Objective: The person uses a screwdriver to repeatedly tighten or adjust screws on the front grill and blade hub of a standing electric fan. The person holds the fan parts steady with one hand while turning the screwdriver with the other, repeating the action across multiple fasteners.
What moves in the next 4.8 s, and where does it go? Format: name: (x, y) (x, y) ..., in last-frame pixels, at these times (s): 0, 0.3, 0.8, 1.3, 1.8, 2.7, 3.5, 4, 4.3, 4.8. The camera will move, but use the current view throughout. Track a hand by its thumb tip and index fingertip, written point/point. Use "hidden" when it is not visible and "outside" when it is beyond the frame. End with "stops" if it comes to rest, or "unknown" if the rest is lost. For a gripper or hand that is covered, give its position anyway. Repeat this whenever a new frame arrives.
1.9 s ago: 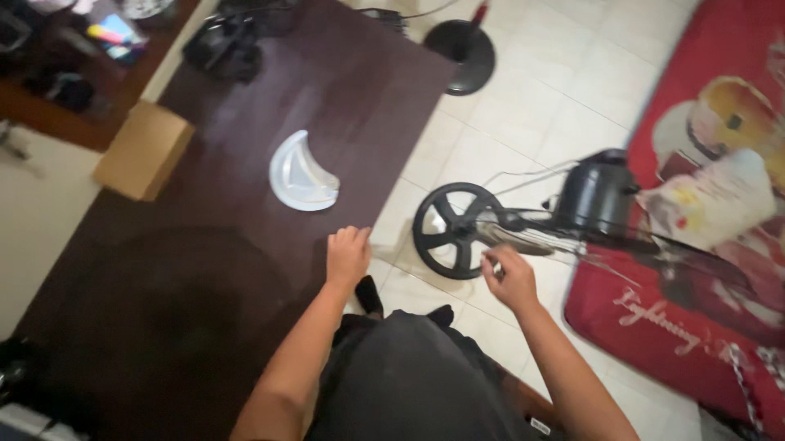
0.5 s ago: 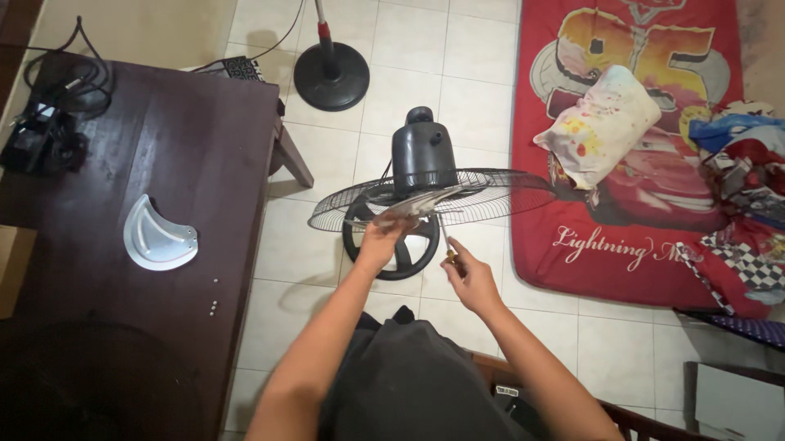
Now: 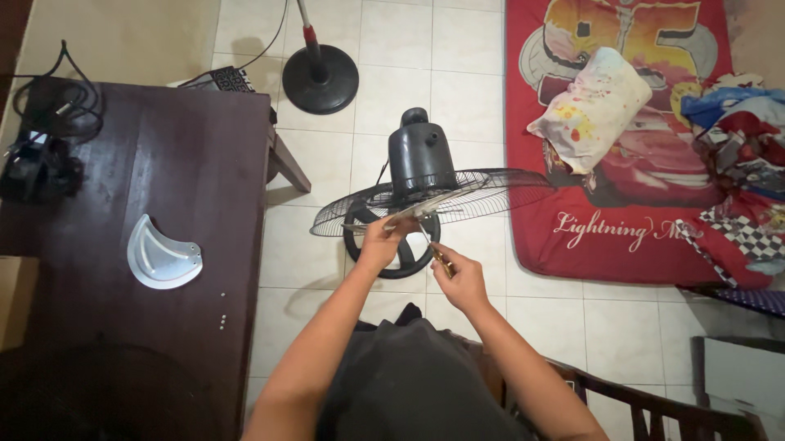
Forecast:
yellow-handled screwdriver: (437, 251) (433, 248) (431, 244) (431, 252) (427, 251) (424, 250) (420, 246) (418, 248) (416, 252) (415, 224)
left hand: (410, 224)/(416, 220) (410, 224)/(417, 218) (408, 219)/(409, 216) (408, 218)/(410, 208) (407, 217)/(410, 208) (410, 215)/(411, 209) (408, 216)/(405, 207) (406, 219)/(404, 210) (405, 218)/(403, 206) (403, 218)/(403, 204)
right hand: (436, 263)/(433, 245) (434, 262)/(433, 243) (430, 248)/(430, 255) (436, 253)/(427, 259) (432, 254)/(421, 260) (430, 252)/(417, 257) (415, 253)/(424, 256) (416, 253)/(416, 256) (413, 264)/(421, 263) (405, 225)/(408, 214)

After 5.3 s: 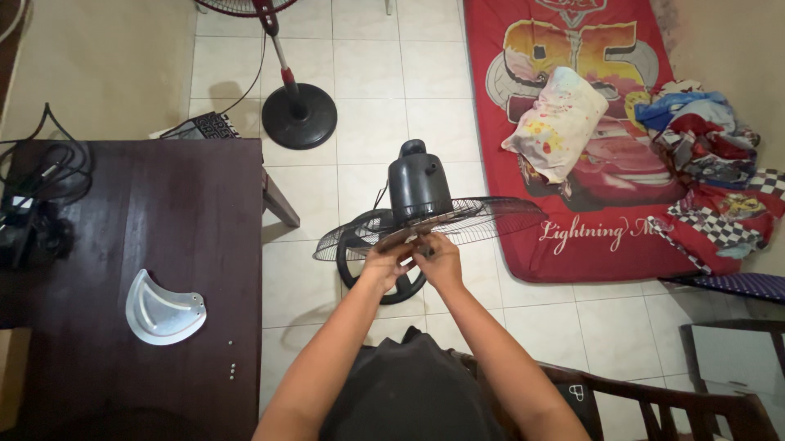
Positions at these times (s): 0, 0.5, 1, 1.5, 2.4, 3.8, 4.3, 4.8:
yellow-handled screwdriver: (426, 249) (424, 250) (441, 242) (441, 243) (445, 247) (449, 264) (459, 256) (463, 260)
metal fan blade with hub: (411, 232) (410, 235) (403, 235) (398, 239) (393, 235) (409, 231) (399, 241) (397, 244)
left hand: (409, 247)/(408, 234) (408, 247)/(407, 237) (406, 246)/(407, 237) (416, 243)/(409, 237) (411, 239)/(410, 236) (421, 236)/(417, 229) (428, 238)/(435, 224) (425, 238)/(437, 224)
right hand: (416, 253)/(418, 240) (414, 257)/(414, 244) (422, 241)/(423, 234) (424, 243)/(424, 234) (437, 253)/(437, 246) (445, 277)/(456, 259) (469, 261)/(468, 260) (457, 269)/(471, 265)

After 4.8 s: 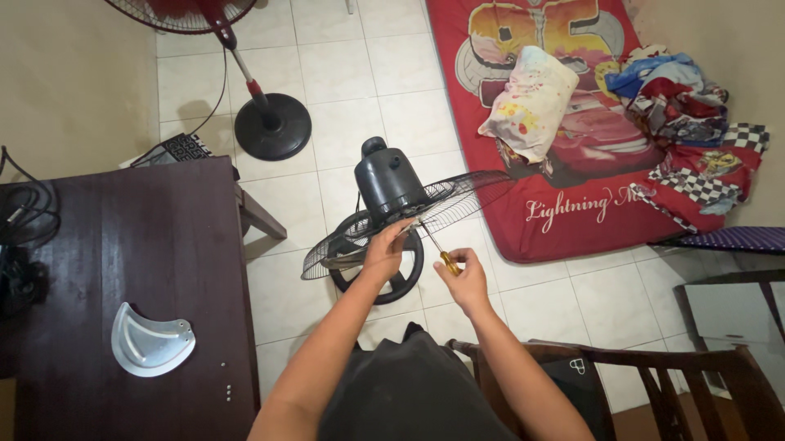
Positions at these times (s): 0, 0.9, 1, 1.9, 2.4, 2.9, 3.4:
right hand: (437, 260)/(450, 255) (438, 252)/(437, 249) (442, 244)/(438, 249) (444, 262)/(450, 257) stops

